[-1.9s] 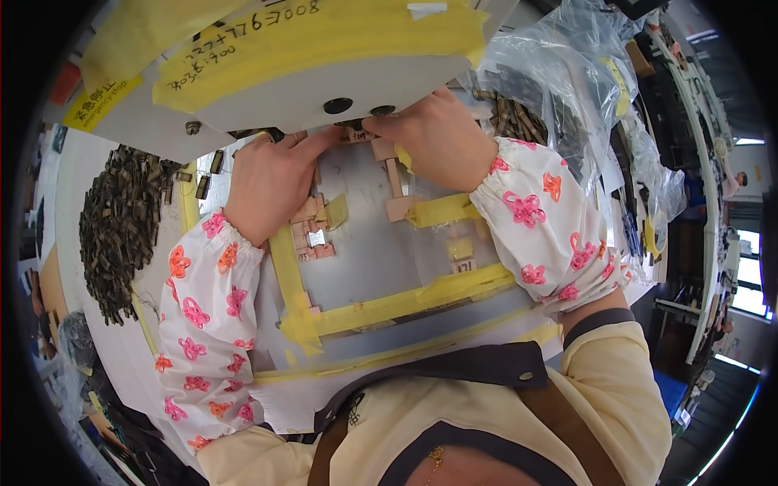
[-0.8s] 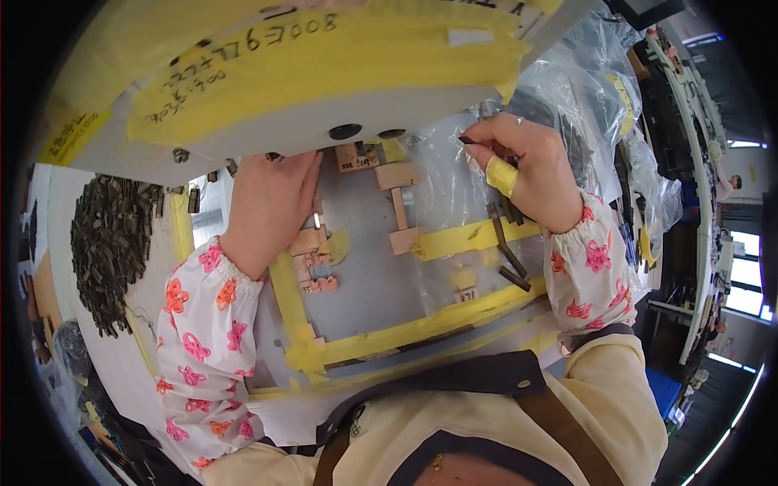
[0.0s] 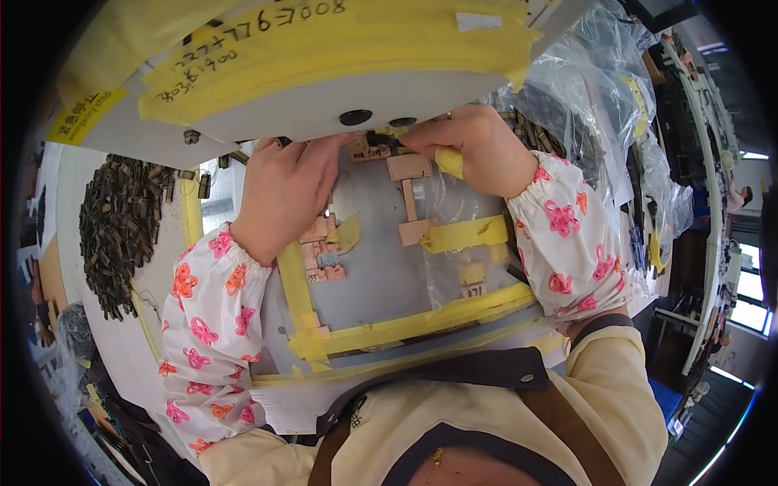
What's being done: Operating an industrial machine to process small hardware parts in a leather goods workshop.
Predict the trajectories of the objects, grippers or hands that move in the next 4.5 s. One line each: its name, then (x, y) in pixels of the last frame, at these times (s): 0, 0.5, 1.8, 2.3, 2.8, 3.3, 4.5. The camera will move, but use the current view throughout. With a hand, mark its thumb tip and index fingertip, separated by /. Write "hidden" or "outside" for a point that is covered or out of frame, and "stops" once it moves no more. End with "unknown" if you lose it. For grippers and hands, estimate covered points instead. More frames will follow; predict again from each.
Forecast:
clear plastic bag: (583, 103) (583, 103) (583, 103) (583, 103) (583, 103) (583, 103) (577, 86)
pile of long dark strips: (535, 136) (535, 136) (535, 136) (535, 136) (535, 136) (535, 136) (536, 153)
small dark strip: (382, 141) (384, 137) (372, 137) (368, 130) (369, 130) (367, 132) hidden
left hand: (327, 149)/(345, 132) (331, 160)/(364, 141) (331, 161)/(359, 142) (318, 154)/(346, 134) (319, 156)/(348, 137) (302, 157)/(318, 140) (472, 202)/(494, 143)
right hand: (430, 152)/(411, 142) (425, 144)/(408, 133) (412, 146)/(392, 143) (412, 140)/(389, 136) (411, 139)/(385, 137) (458, 135)/(435, 103) (636, 83)/(632, 80)

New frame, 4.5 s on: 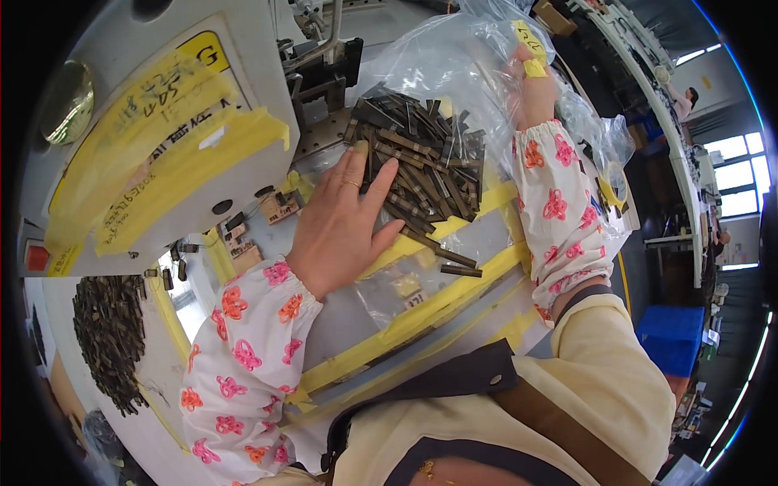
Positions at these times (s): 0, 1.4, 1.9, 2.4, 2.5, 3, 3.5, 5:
clear plastic bag: (462, 73) (447, 89) stops
pile of long dark strips: (419, 158) (384, 142) stops
left hand: (394, 221)/(392, 161) (257, 209)/(256, 192) (244, 230)/(250, 217) (264, 226)/(285, 200) (266, 228)/(284, 199) (251, 237)/(271, 209) (265, 235)/(284, 202) (249, 229)/(267, 202)
right hand: (522, 42)/(519, 41) (334, 179)/(321, 175) (343, 183)/(327, 182) (327, 188)/(307, 181) (319, 189)/(296, 182) (323, 194)/(304, 194) (323, 191)/(305, 189) (318, 185)/(297, 188)

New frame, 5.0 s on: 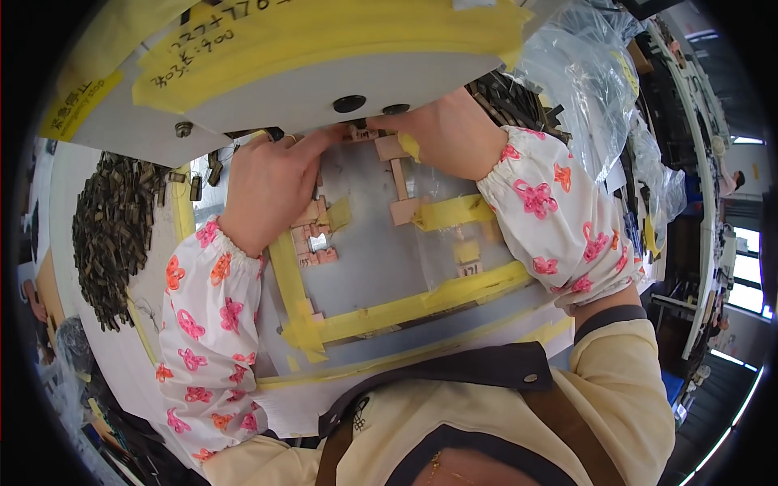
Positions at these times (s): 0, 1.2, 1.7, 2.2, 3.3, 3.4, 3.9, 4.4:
left hand: (311, 154)/(342, 131) (319, 144)/(328, 121) (320, 141)/(330, 120) (311, 145)/(335, 120) (321, 153)/(354, 134) (318, 151)/(346, 134) (323, 154)/(351, 137) (324, 158)/(356, 137)
right hand: (400, 131)/(377, 127) (495, 100)/(492, 91) (476, 116)/(481, 97) (484, 114)/(485, 102) (415, 134)/(405, 124) (421, 132)/(411, 122) (422, 133)/(405, 121) (406, 138)/(388, 129)

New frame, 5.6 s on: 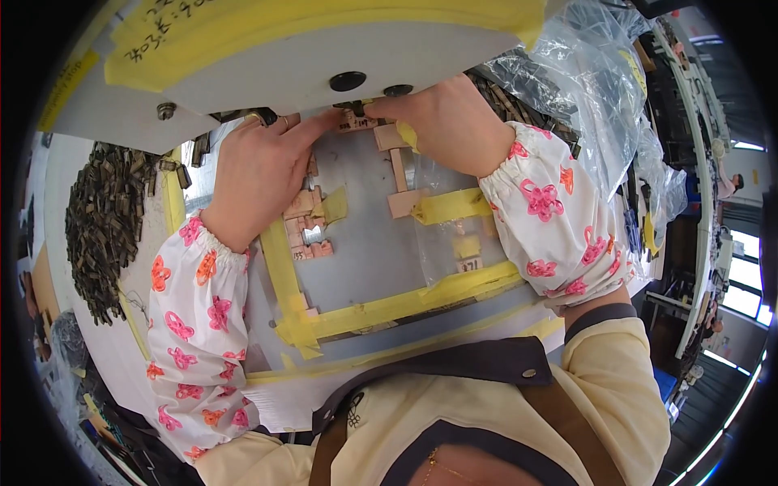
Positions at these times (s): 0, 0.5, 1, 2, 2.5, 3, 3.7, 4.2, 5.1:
left hand: (301, 142)/(333, 113) (301, 143)/(335, 113) (305, 136)/(331, 112) (313, 113)/(317, 98) (318, 134)/(329, 112) (314, 142)/(342, 112) (333, 149)/(350, 121) (330, 149)/(353, 131) (330, 157)/(348, 135)
right hand: (400, 118)/(380, 114) (400, 117)/(378, 115) (410, 117)/(394, 113) (511, 150)/(515, 142) (407, 136)/(404, 121) (411, 140)/(401, 124) (427, 128)/(416, 119) (423, 132)/(417, 124) (421, 134)/(415, 126)

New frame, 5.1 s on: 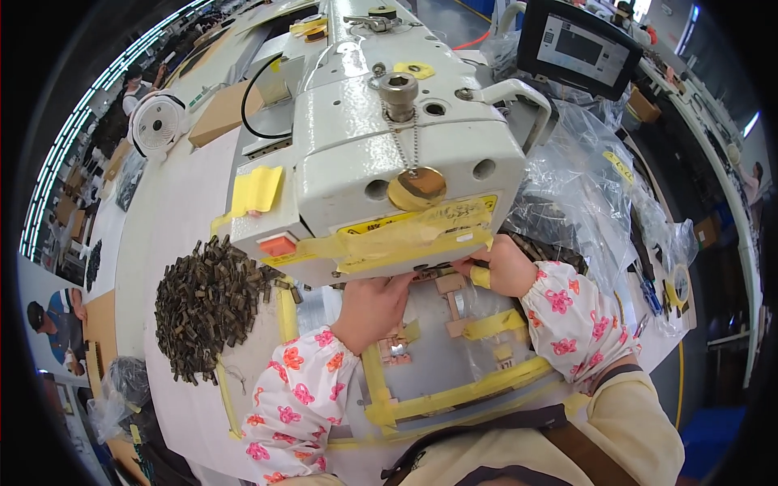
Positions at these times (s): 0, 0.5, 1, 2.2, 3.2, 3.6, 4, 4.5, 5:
small dark strip: (435, 271) (433, 260) (432, 259) (424, 260) (418, 255) (418, 254) hidden hidden hidden
left hand: (401, 288)/(413, 273) (393, 277)/(413, 261) (393, 278)/(412, 263) (391, 281)/(416, 264) (382, 280)/(402, 256) (382, 280)/(402, 258) (374, 271)/(385, 260) (375, 268)/(375, 262) (390, 259)/(391, 246)
right hand: (463, 269)/(458, 264) (466, 260)/(459, 257) (464, 256)/(455, 254) (445, 264)/(436, 259) (447, 258)/(433, 257) (448, 258)/(432, 257) (473, 249)/(460, 241) (491, 257)/(488, 245) (487, 248)/(482, 238)

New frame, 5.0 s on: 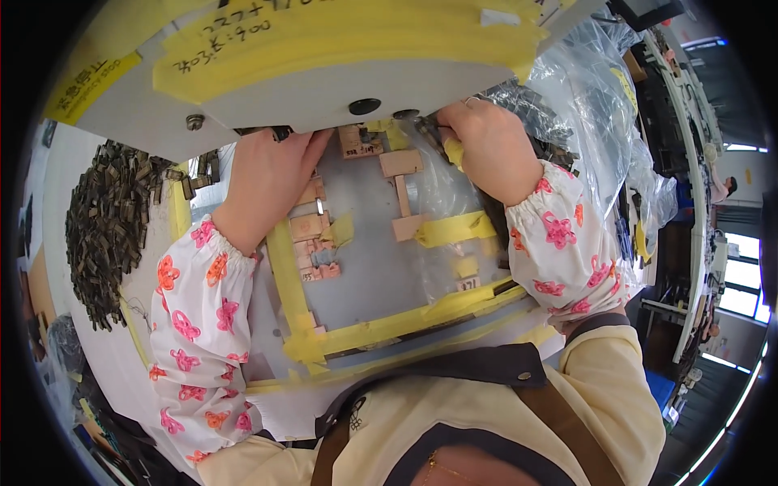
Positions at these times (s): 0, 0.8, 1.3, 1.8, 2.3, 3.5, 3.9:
small dark strip: (430, 129) (371, 137) (378, 138) (364, 137) (363, 140) (361, 129) hidden
left hand: (319, 133)/(321, 116) (293, 159)/(325, 132) (326, 153)/(362, 135) (324, 157)/(344, 146) (317, 166)/(351, 149) (315, 159)/(342, 142) (352, 160)/(369, 140)
right hand: (454, 132)/(449, 118) (416, 143)/(398, 134) (402, 142)/(384, 123) (405, 146)/(381, 136) (400, 150)/(378, 139) (390, 152)/(381, 143) (409, 148)/(385, 137)

